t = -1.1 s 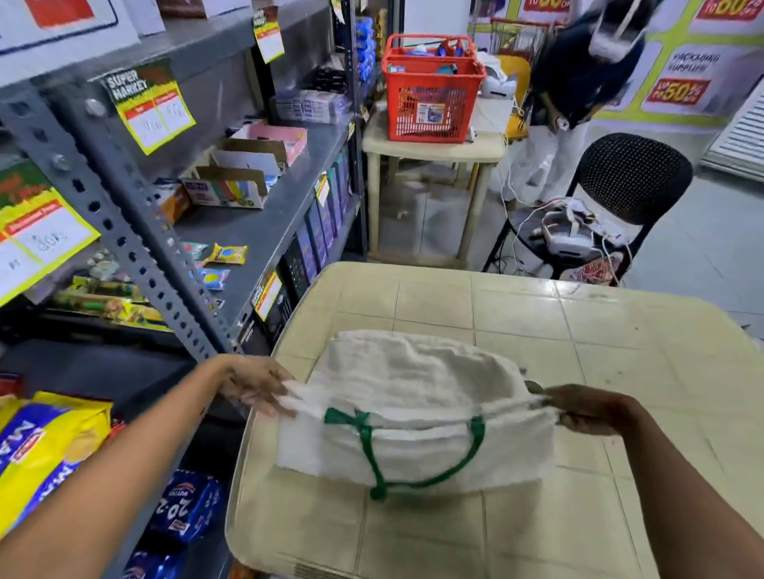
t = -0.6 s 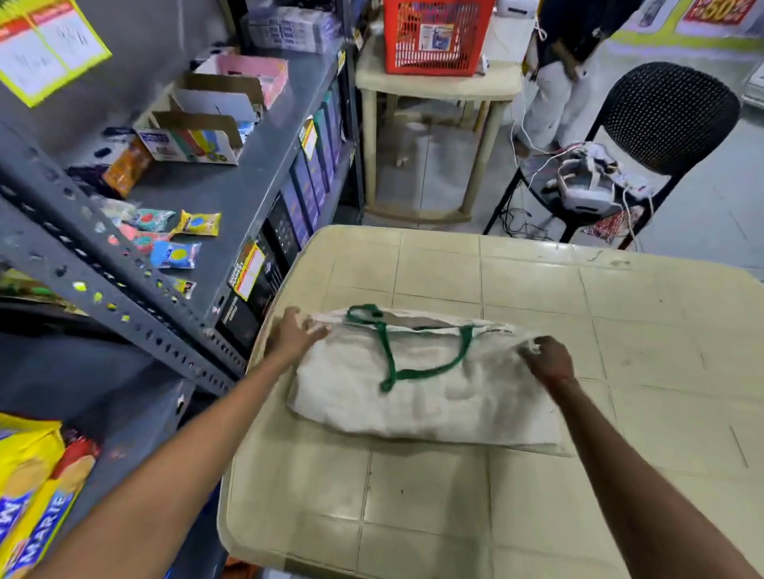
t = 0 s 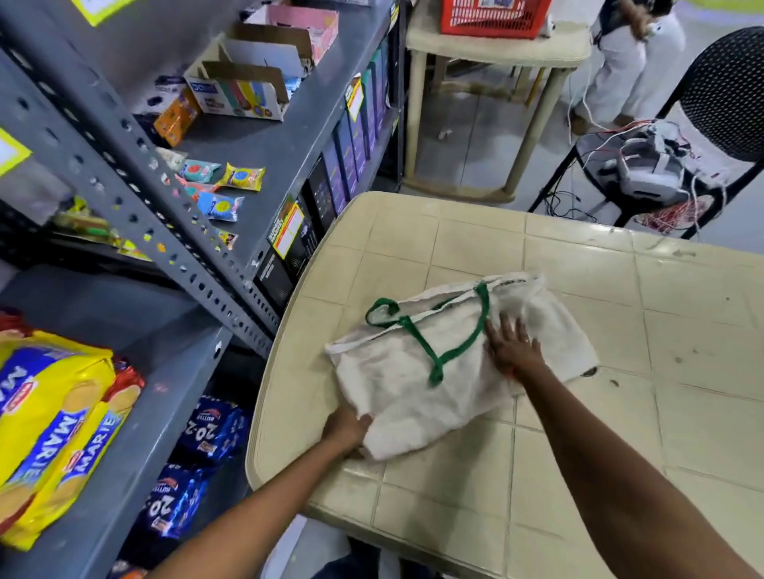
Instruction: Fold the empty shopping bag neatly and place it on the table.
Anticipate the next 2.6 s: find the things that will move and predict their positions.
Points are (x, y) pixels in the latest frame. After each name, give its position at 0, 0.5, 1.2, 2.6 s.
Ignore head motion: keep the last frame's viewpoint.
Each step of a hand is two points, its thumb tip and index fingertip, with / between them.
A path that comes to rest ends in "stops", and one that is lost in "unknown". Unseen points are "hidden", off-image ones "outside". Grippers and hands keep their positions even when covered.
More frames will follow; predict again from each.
white cloth shopping bag with green handles: (454, 364) (469, 368) (435, 407) (425, 409)
left hand: (373, 415)/(357, 416) (349, 415)/(353, 386) (387, 446)/(380, 434) (391, 370)/(382, 368)
right hand: (489, 342)/(491, 317) (388, 482)/(405, 445) (455, 448)/(458, 454) (476, 372)/(489, 364)

